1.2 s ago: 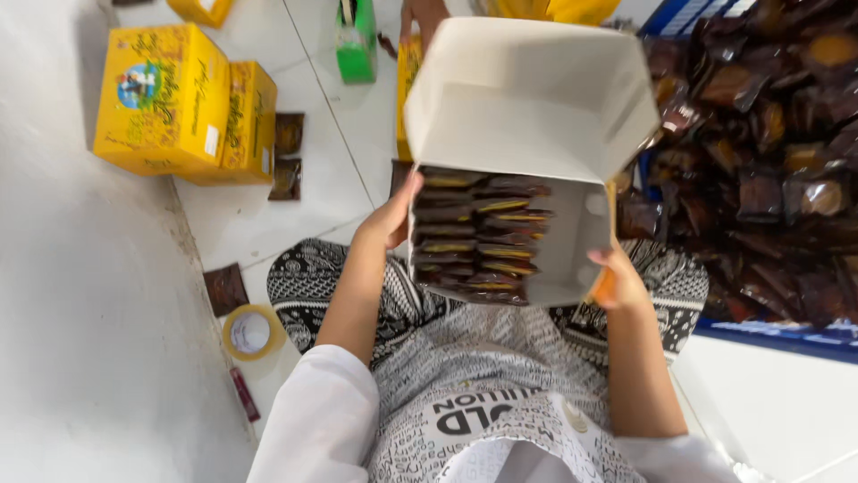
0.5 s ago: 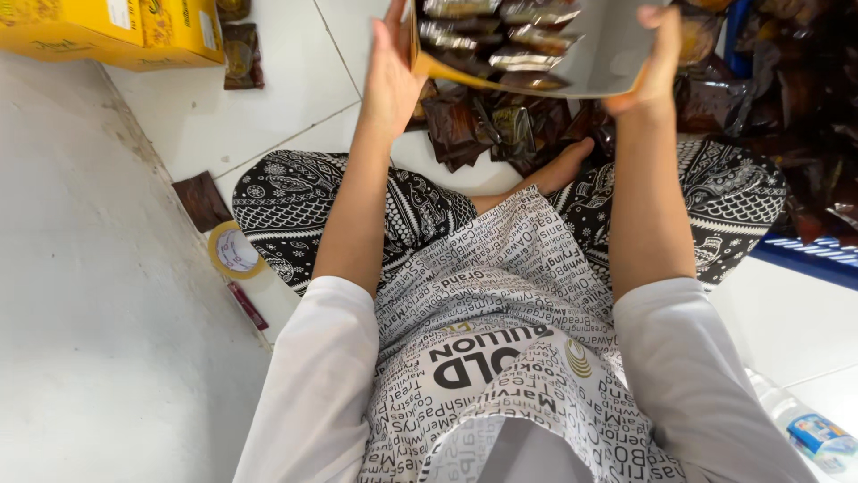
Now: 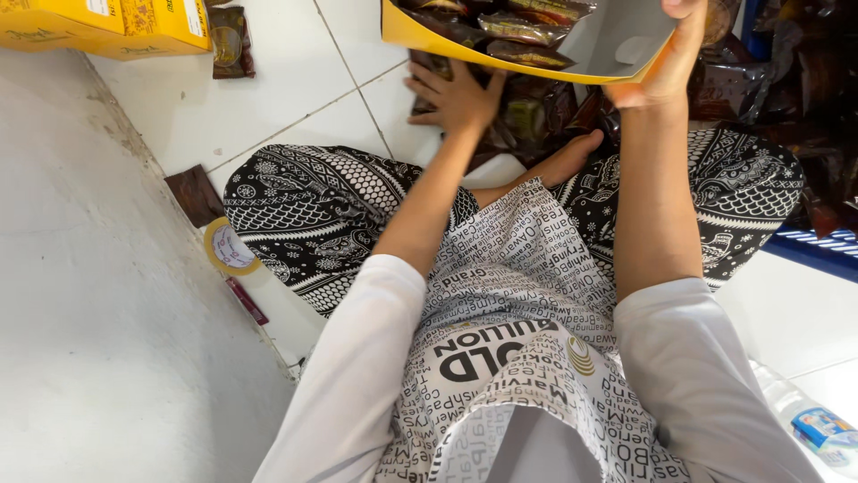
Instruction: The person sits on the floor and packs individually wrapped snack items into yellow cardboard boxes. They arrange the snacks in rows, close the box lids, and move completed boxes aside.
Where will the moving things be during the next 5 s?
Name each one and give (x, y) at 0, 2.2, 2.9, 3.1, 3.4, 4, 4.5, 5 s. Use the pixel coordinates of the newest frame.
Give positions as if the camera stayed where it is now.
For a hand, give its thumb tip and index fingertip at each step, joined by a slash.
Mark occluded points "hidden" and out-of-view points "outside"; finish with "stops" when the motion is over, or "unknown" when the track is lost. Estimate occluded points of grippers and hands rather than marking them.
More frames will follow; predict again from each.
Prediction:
open yellow cardboard box with rows of snacks: (530, 32) (357, 70) stops
brown wrapped pastry packet: hidden hidden hidden hidden (462, 119) (433, 97) (432, 62) (450, 53)
bunch of brown wrapped pastry packets: hidden hidden hidden hidden (499, 107) (570, 116) (576, 89) (541, 118)
left hand: (506, 76)/(446, 52) (480, 129)/(459, 111) (444, 136)/(427, 112) (480, 158)/(443, 115) (475, 157)/(449, 120) (412, 86)/(436, 63) (415, 39)/(430, 28) (430, 31)/(441, 28)
right hand: (647, 46)/outside (558, 72)/(594, 63) (619, 73)/(625, 67) (604, 65)/(618, 72) (500, 110)/(508, 94) (572, 128)/(569, 107) (573, 88)/(582, 68) (540, 135)/(535, 114)

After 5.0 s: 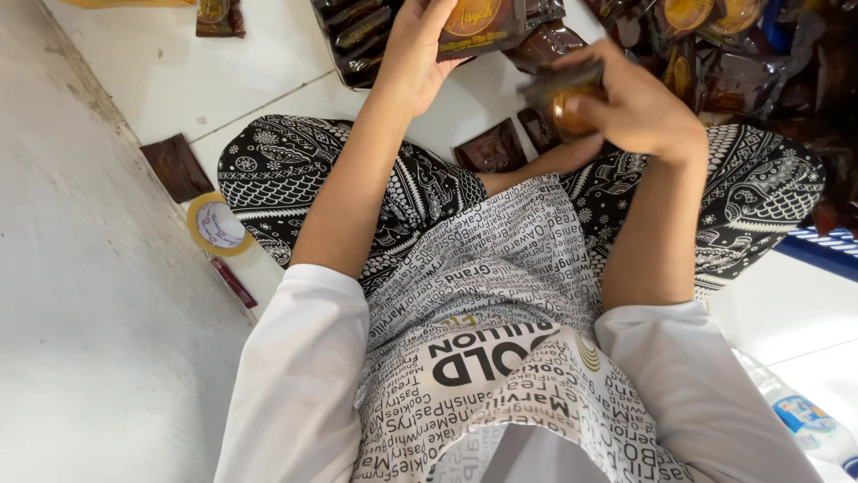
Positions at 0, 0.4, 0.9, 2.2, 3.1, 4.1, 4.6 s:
open yellow cardboard box with rows of snacks: (389, 30) (389, 30) (389, 30) (389, 30) outside (435, 35) (435, 35)
brown wrapped pastry packet: (480, 23) (466, 28) (458, 22) (485, 29) hidden hidden hidden
bunch of brown wrapped pastry packets: (568, 101) (576, 65) (577, 58) (537, 49) outside (573, 10) (577, 9)
left hand: outside outside (443, 0)/outside (484, 22)/(489, 27) outside (451, 2)/outside (455, 9)/outside
right hand: (567, 119)/(562, 95) (578, 58)/(582, 53) (594, 56)/(605, 26) (534, 65)/(541, 31) outside (584, 46)/(566, 22) (582, 49)/(558, 1)

